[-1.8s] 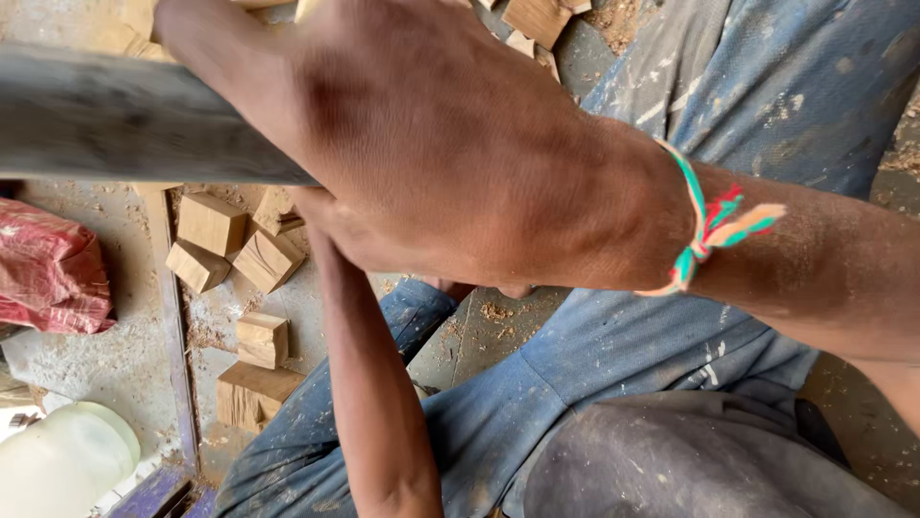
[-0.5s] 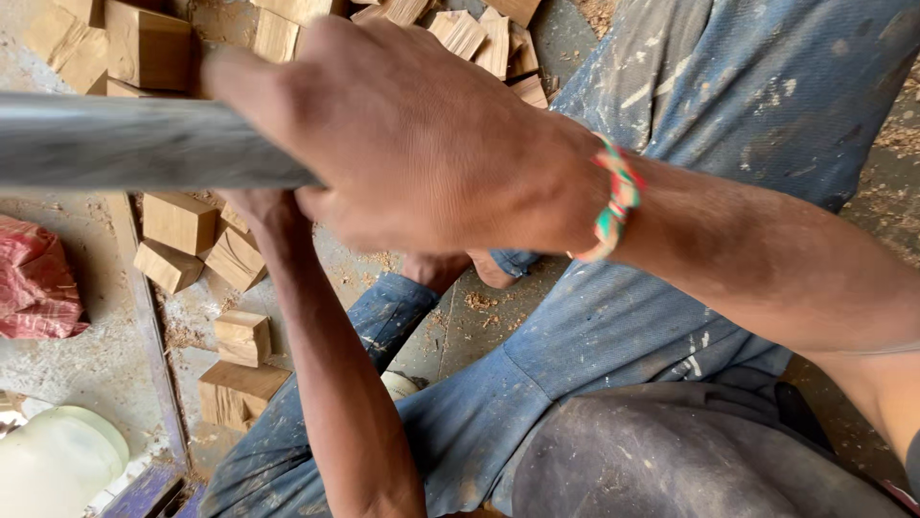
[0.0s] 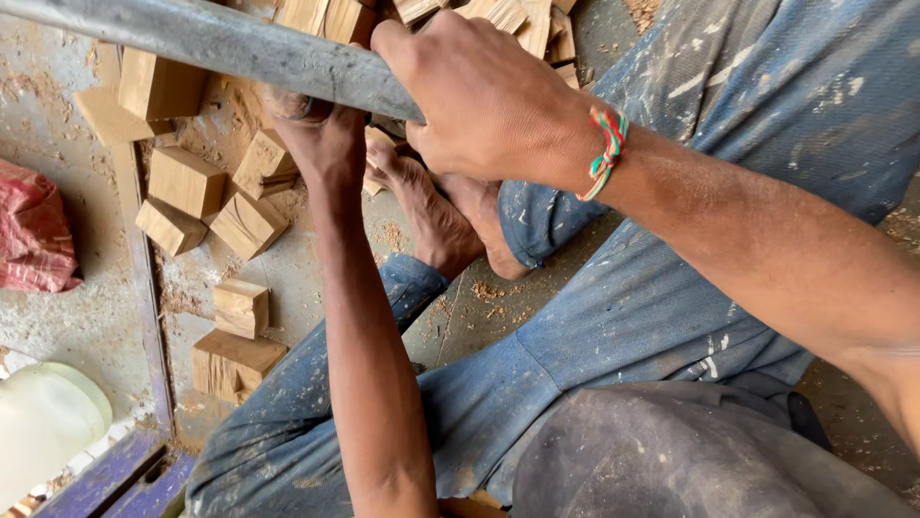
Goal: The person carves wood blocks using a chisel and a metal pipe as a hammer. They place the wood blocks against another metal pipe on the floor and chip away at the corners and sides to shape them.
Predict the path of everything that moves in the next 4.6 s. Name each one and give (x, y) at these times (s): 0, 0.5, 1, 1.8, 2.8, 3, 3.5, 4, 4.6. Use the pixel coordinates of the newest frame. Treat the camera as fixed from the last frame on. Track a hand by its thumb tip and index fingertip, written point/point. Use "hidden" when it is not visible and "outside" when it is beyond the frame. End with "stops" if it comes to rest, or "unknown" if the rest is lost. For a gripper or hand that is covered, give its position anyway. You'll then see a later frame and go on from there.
grey metal pipe: (273, 60) (231, 22) outside (263, 26) (299, 8) (215, 40) (220, 69) outside (297, 40)
wooden-handled chisel with blue collar: (305, 109) (301, 93) (282, 62) hidden (306, 78) (307, 80) (308, 85) (310, 89) (305, 103)
left hand: (351, 75)/(336, 65) (327, 73)/(308, 56) (315, 25)/(304, 25) (325, 28)/(264, 1) (318, 41)/(272, 16) (339, 53)/(302, 36) (360, 77)/(333, 63) (311, 49)/(283, 50) (330, 62)/(276, 42)
right hand: (413, 115)/(409, 66) (354, 121)/(337, 44) (396, 100)/outside (371, 42)/outside (381, 25)/outside (329, 53)/outside (326, 82)/(313, 30) (449, 68)/outside (423, 95)/(383, 5)

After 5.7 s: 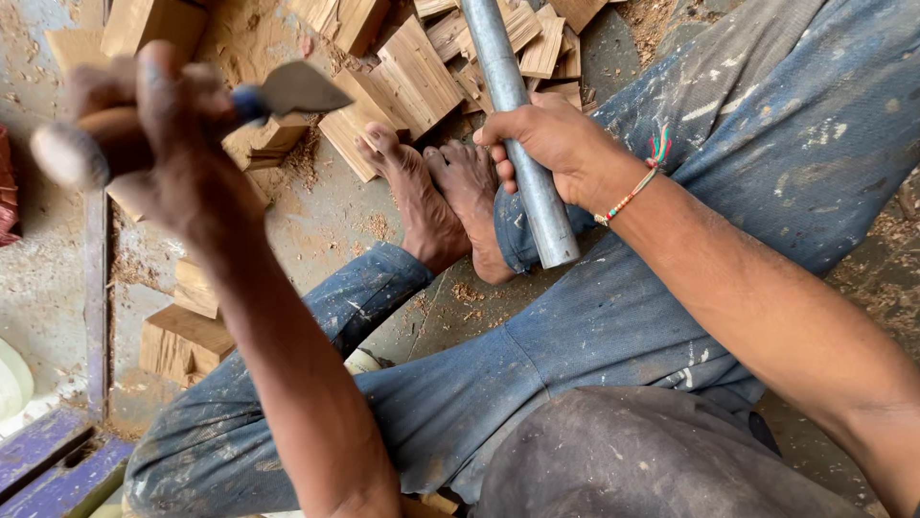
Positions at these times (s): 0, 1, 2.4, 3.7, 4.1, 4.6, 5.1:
grey metal pipe: (500, 72) (465, 76) (454, 108) stops
wooden-handled chisel with blue collar: (223, 112) (196, 185) outside (503, 23) (496, 26) (493, 30) (493, 34)
square wood block with dark knot: (362, 121) (362, 121) (374, 82) (393, 113) (413, 126) (421, 126) (442, 151)
left hand: (175, 63)/(171, 92) (166, 158)/(122, 158) (401, 84)/(333, 66) (366, 149)/(347, 70) (382, 163)/(366, 68) (397, 174)/(373, 75) (405, 204)/(408, 123)
right hand: (483, 134)/(492, 136) (480, 160)/(491, 157) (494, 83)/(505, 91) (485, 97)/(488, 108) (479, 94)/(470, 100) (476, 96)/(465, 95) (484, 105)/(480, 111)

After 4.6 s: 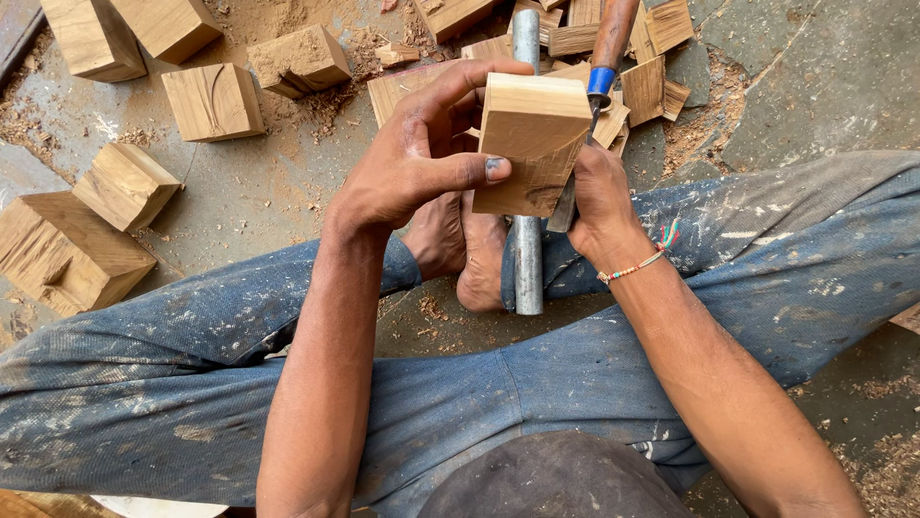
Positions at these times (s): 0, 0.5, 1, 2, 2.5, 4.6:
grey metal pipe: (528, 222) (528, 222) (528, 222) (528, 222) (528, 222) (563, 147)
wooden-handled chisel with blue collar: (599, 86) (593, 89) (588, 90) (585, 89) (589, 87) (455, 47)
square wood block with dark knot: (529, 141) (535, 171) (434, 71) (446, 111) (443, 111) (458, 114)
left hand: (500, 176)/(515, 75) (485, 205)/(535, 136) (413, 98)/(448, 34) (422, 99)/(441, 92) (418, 94)/(431, 78) outside
right hand: (559, 134)/(541, 127) (555, 144)/(546, 146) (542, 147)/(545, 154) (543, 149)/(545, 153) (544, 147)/(546, 151) (507, 227)/(543, 163)

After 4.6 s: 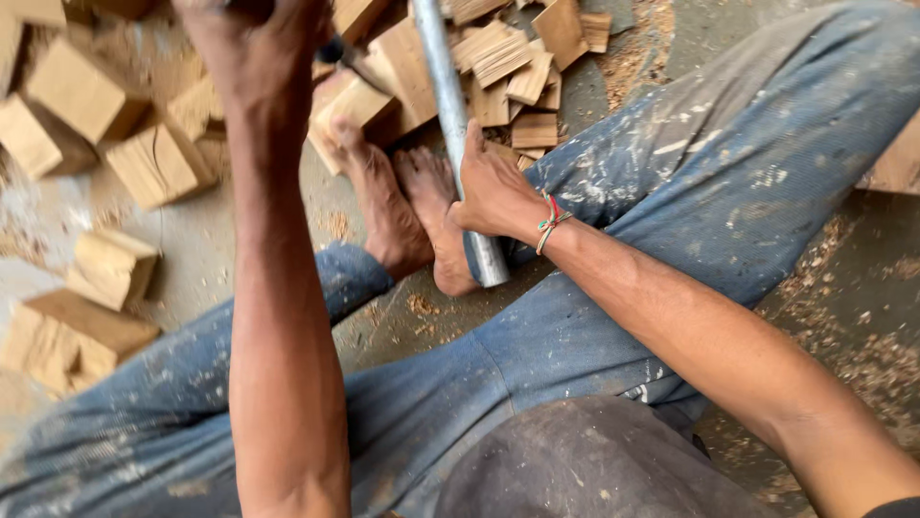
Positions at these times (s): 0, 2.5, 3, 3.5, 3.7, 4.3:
grey metal pipe: (451, 108) hidden hidden hidden (459, 96) (551, 92)
wooden-handled chisel with blue collar: (319, 43) (303, 28) (316, 27) (368, 42) (344, 66) (290, 71)
left hand: outside outside outside (422, 21)/(405, 53) (400, 51)/(389, 49) (285, 12)/(269, 44)

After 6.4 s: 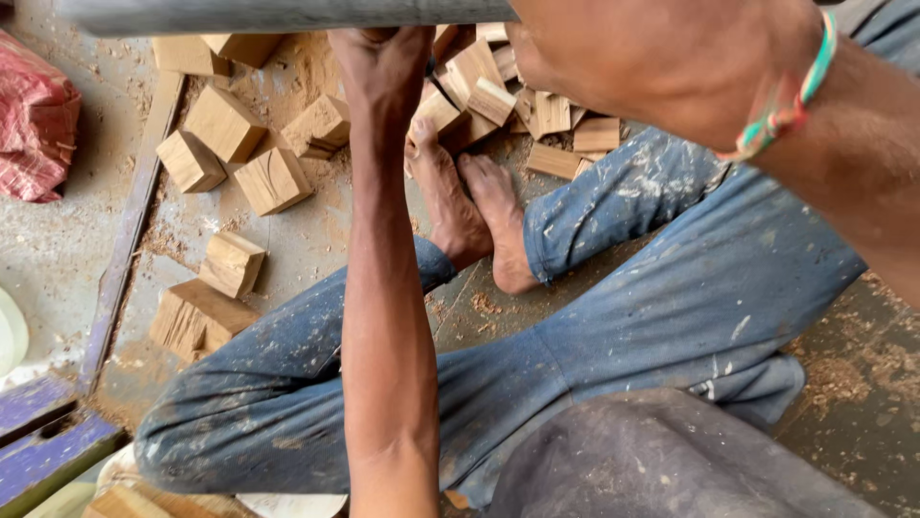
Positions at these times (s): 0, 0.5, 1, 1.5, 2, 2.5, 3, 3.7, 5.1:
grey metal pipe: hidden outside outside outside outside (599, 22) (626, 61) (611, 88) hidden
wooden-handled chisel with blue collar: (381, 36) (366, 30) (399, 19) (408, 14) (411, 41) (414, 71) (392, 84) (384, 97) (415, 78)
left hand: outside/(425, 21) outside/(411, 7) (440, 10)/outside (451, 5)/(451, 34) (457, 24)/(444, 4) (462, 40)/(447, 69) (411, 34)/(399, 59) (366, 53)/(350, 78) (428, 26)/(416, 45)

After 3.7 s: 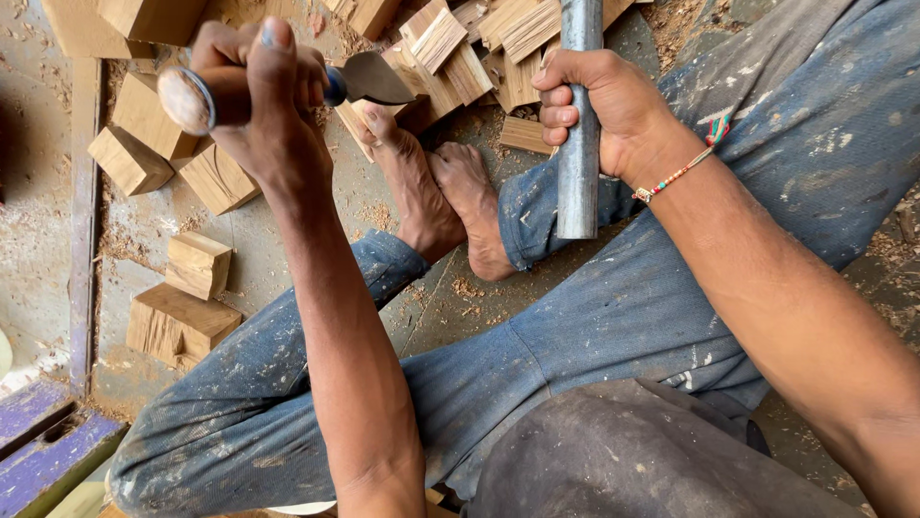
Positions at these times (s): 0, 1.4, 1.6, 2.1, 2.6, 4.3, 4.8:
grey metal pipe: (581, 50) hidden (420, 42) (588, 83) (542, 103) hidden hidden
wooden-handled chisel with blue collar: (309, 86) (349, 53) (348, 60) (347, 77) (304, 95) (322, 44) (324, 47)
left hand: (276, 35)/(264, 66) outside/(344, 12) (405, 9)/(397, 26) (370, 21)/(361, 53) (266, 38)/(262, 70) outside outside

